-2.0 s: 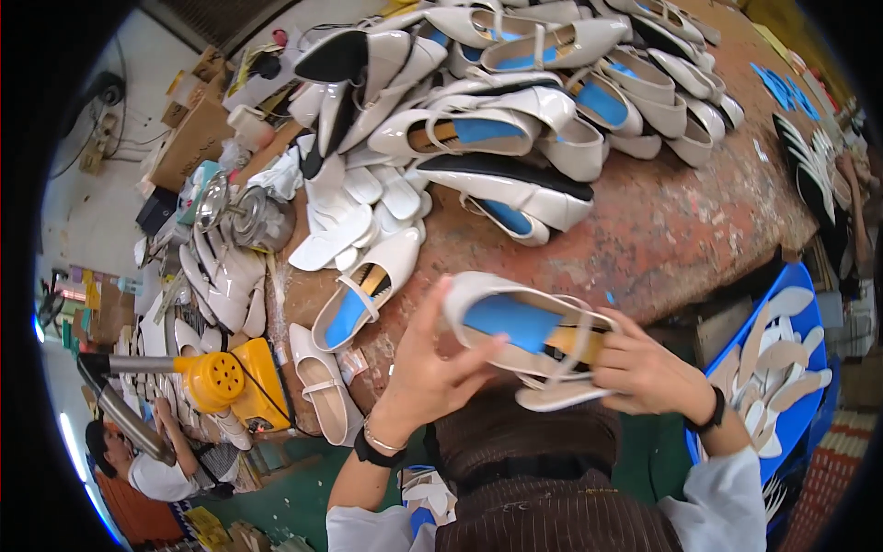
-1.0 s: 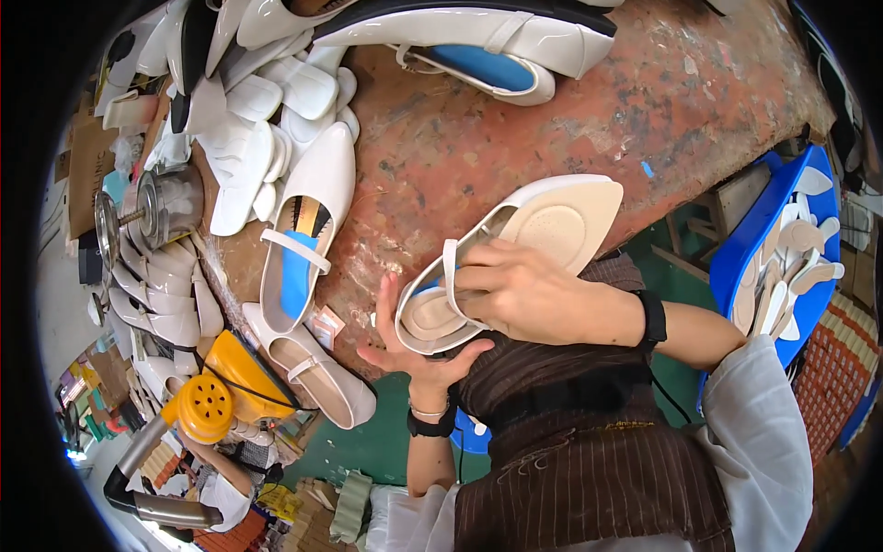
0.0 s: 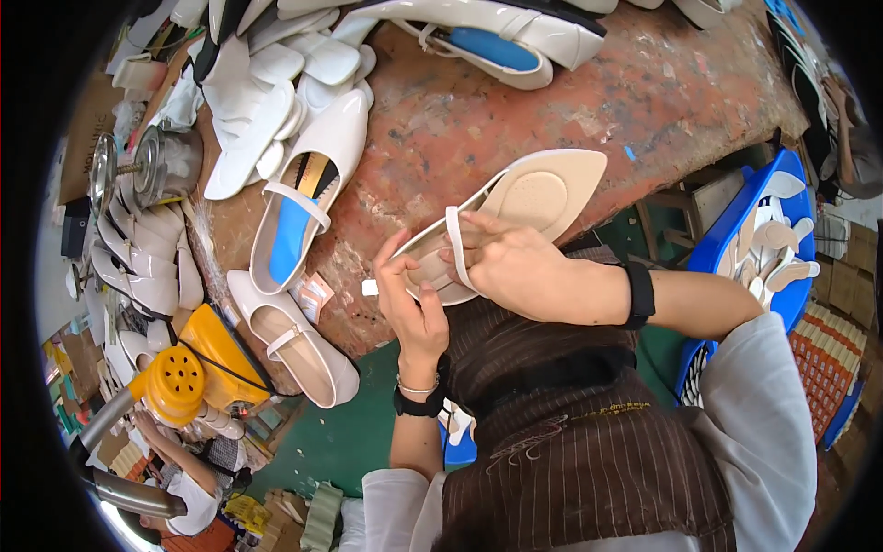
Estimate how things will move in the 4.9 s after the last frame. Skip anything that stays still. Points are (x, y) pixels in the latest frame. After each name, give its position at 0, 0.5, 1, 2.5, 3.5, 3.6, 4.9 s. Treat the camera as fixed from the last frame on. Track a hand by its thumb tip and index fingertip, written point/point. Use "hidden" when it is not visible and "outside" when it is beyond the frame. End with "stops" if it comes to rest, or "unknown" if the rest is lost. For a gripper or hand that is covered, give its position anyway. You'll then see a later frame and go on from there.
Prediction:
white pointed strap shoe: (469, 232) (514, 165) (514, 167) (274, 318) (251, 336) stops
white pointed strap shoe: outside outside outside outside outside outside (473, 231)
beige and white insole: (513, 218) (534, 229) (518, 195) (250, 368) hidden hidden (261, 352)
beige and white insole: hidden hidden hidden hidden (745, 135) (734, 152) (561, 210)
left hand: (430, 280)/(417, 262) (558, 295)/(547, 263) (555, 306)/(544, 275) (362, 423)/(341, 420) (406, 22)/outside outside (456, 307)/(399, 276)
right hand: (486, 273)/(474, 263) (538, 237)/(520, 176) (529, 231)/(520, 195) (362, 41)/(331, 45) (792, 157)/(745, 115) (787, 170)/(751, 141) (550, 248)/(534, 234)

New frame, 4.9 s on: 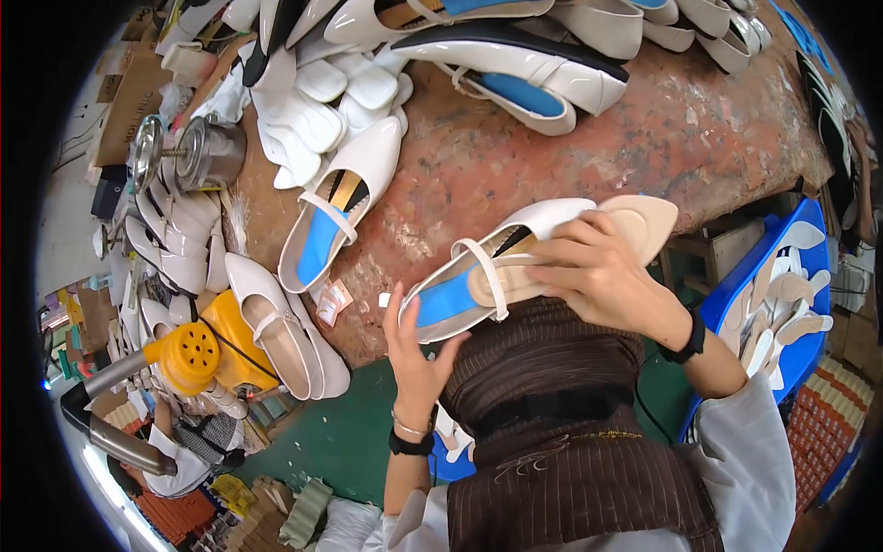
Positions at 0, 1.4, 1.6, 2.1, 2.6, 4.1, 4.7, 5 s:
white pointed strap shoe: (490, 262) (484, 248) (495, 244) (487, 214) (487, 217) (273, 310) (250, 314) (239, 322)
beige and white insole: (573, 253) (487, 231) (484, 229) (481, 242) (485, 239) (273, 332) (253, 332) (245, 338)
beige and white insole: hidden hidden hidden hidden hidden (303, 116) (275, 94) (617, 163)
left hand: (466, 330)/(416, 294) (486, 329)/(458, 299) (520, 335)/(521, 298) (523, 334)/(519, 298) (527, 332)/(523, 307) (344, 369)/(304, 367) (312, 356)/(266, 376) (331, 290)/(295, 271)
right hand: (557, 287)/(543, 272) (533, 242)/(526, 215) (489, 203)/(496, 149) (494, 239)/(480, 205) (488, 242)/(490, 188) (321, 132)/(330, 119) (299, 83)/(265, 29) (710, 207)/(644, 114)

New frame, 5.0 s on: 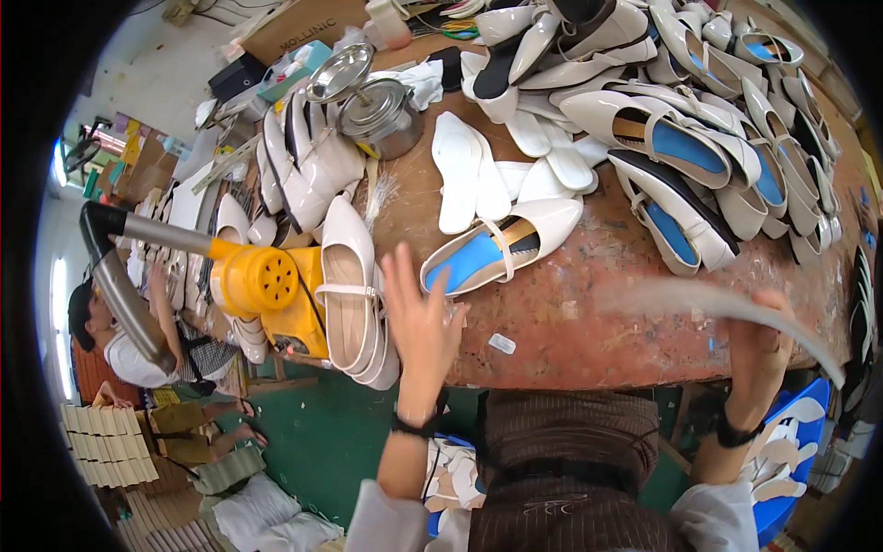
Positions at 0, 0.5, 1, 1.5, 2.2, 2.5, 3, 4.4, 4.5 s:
white pointed strap shoe: (499, 248) (547, 347) (548, 338) (541, 342) (567, 317) (568, 308) (571, 307) (414, 301) (403, 300)
beige and white insole: (724, 304) (666, 342) (565, 358) (565, 357) (573, 316) (567, 328) (569, 324) (415, 317) (404, 316)
beige and white insole: hidden hidden hidden hidden hidden hidden hidden (739, 191) (794, 253)
beige and white insole: hidden hidden hidden hidden hidden hidden hidden (391, 248) (499, 214)
left hand: (443, 308)/(426, 275) (493, 388)/(495, 377) (529, 410)/(432, 364) (505, 399)/(487, 353) (569, 408)/(570, 372) (568, 413)/(573, 375) (573, 410)/(575, 378) (590, 248)/(590, 213) (657, 236)/(644, 208)
right hand: (766, 339)/(745, 280) (674, 369)/(672, 318) (523, 386)/(512, 371) (512, 391)/(478, 381) (579, 296)/(583, 260) (571, 329)/(569, 308) (570, 329)/(571, 294) (742, 164)/(734, 144) (813, 245)/(813, 220)

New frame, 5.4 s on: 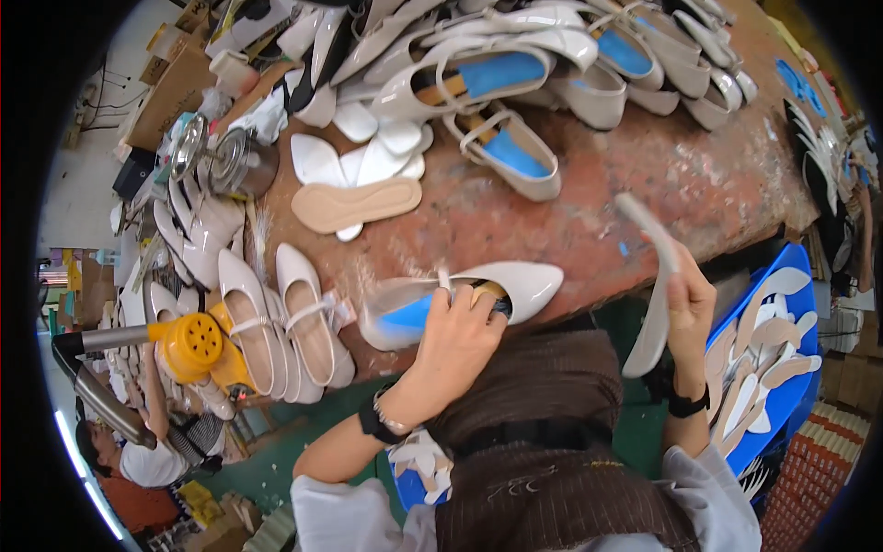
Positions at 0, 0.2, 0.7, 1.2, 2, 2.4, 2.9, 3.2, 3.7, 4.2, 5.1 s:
white pointed strap shoe: (462, 298) (462, 303) (452, 301) (453, 309) (441, 246) (444, 234) (439, 242) (462, 255) (461, 252) (286, 281) (298, 306)
beige and white insole: (660, 283) (572, 305) (478, 313) (476, 319) hidden hidden hidden (461, 277) (473, 271) (295, 306) (302, 323)
beige and white insole: (356, 203) (356, 203) (356, 203) (356, 203) (356, 203) (356, 203) (356, 203) (356, 203) (356, 203) (344, 206) (700, 210)
left hand: (485, 337)/(493, 322) (468, 365)/(446, 325) (455, 376)/(346, 337) (410, 354)/(401, 336) (481, 364)/(462, 334) (483, 358)/(466, 334) (479, 363)/(468, 331) (498, 368)/(490, 341) (505, 355)/(491, 314) (343, 355)/(330, 356) (572, 197)/(533, 157)
right hand: (656, 278)/(645, 246) (554, 324)/(542, 299) (437, 349)/(425, 339) (439, 361)/(419, 348) (437, 293)/(437, 259) (430, 281)/(433, 258) (438, 291)/(436, 258) (458, 289)/(462, 256) (466, 249)/(478, 243) (398, 189)/(387, 166) (726, 234)/(689, 212)

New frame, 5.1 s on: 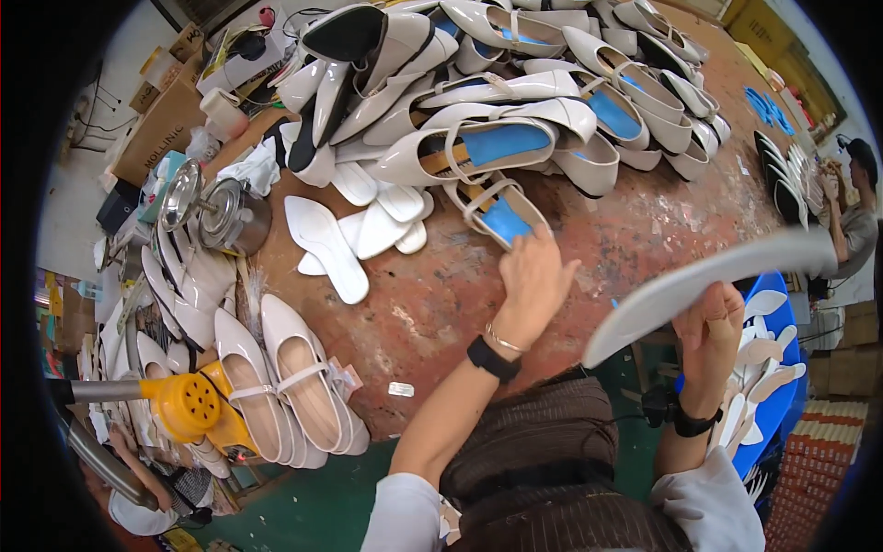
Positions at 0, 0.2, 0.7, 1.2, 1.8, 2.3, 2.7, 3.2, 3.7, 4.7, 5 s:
white pointed strap shoe: (499, 214) (507, 283) (452, 375) (451, 377) (450, 370) (456, 371) (490, 341) (489, 325) (489, 326) (285, 365) (298, 350)
beige and white insole: (704, 283) (671, 314) (545, 347) (517, 354) (485, 378) (483, 371) (492, 334) (495, 346) (491, 345) (296, 382) (302, 367)
beige and white insole: (327, 247) (327, 247) (327, 247) (327, 247) (327, 247) (327, 247) (327, 247) (327, 247) (327, 247) (323, 226) (354, 213)
left hand: (577, 261)/(541, 224) (536, 360)/(514, 355) (451, 418)/(377, 382) (465, 423)/(380, 384) (460, 431)/(364, 389) (424, 410)/(405, 397) (511, 422)/(502, 386) (520, 420)/(511, 388) (522, 413)/(512, 395) (352, 423)/(336, 426) (367, 404)/(325, 376)
right hand: (721, 296)/(689, 278) (691, 291)/(661, 276) (536, 370)/(520, 352) (520, 373)/(498, 358) (460, 399)/(440, 386) (459, 410)/(444, 397) (485, 275)/(488, 256) (485, 336)/(482, 310) (492, 340)/(490, 297) (340, 268)/(339, 239) (378, 230)/(367, 164)

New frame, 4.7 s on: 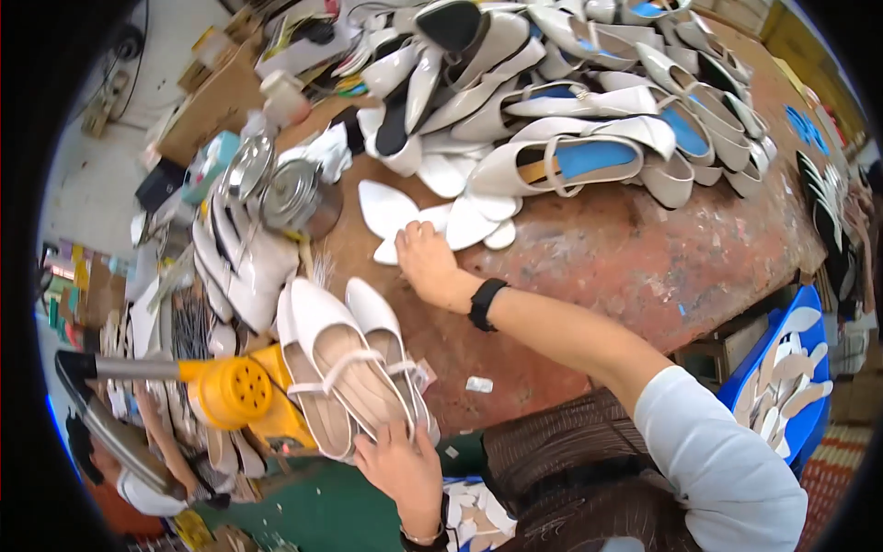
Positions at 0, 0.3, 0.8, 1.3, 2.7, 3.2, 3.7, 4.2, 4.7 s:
white pointed strap shoe: (348, 362) (374, 346) (369, 360) stops
white pointed strap shoe: (555, 164) (555, 164) (541, 170) (527, 376) (532, 378) (548, 321) stops
beige and white insole: (359, 379) (377, 364) (371, 378) stops
beige and white insole: (396, 221) (453, 210) (780, 315) (654, 327) (556, 380) (561, 364) (553, 339) stops
left hand: (421, 424)/(402, 426) (449, 404)/(410, 374) (629, 152)/(612, 155) (497, 432)/(493, 428) (500, 411)/(483, 398) (579, 419)/(570, 390) (577, 423)/(571, 386) (582, 414)/(571, 396) (584, 408)/(575, 373)
right hand: (409, 265)/(409, 236) (478, 227)/(464, 159) (793, 313)/(778, 288) (659, 342)/(654, 300) (551, 396)/(531, 385) (575, 372)/(567, 351) (553, 341)/(548, 313) (548, 346)/(551, 303) (545, 307)/(549, 300)

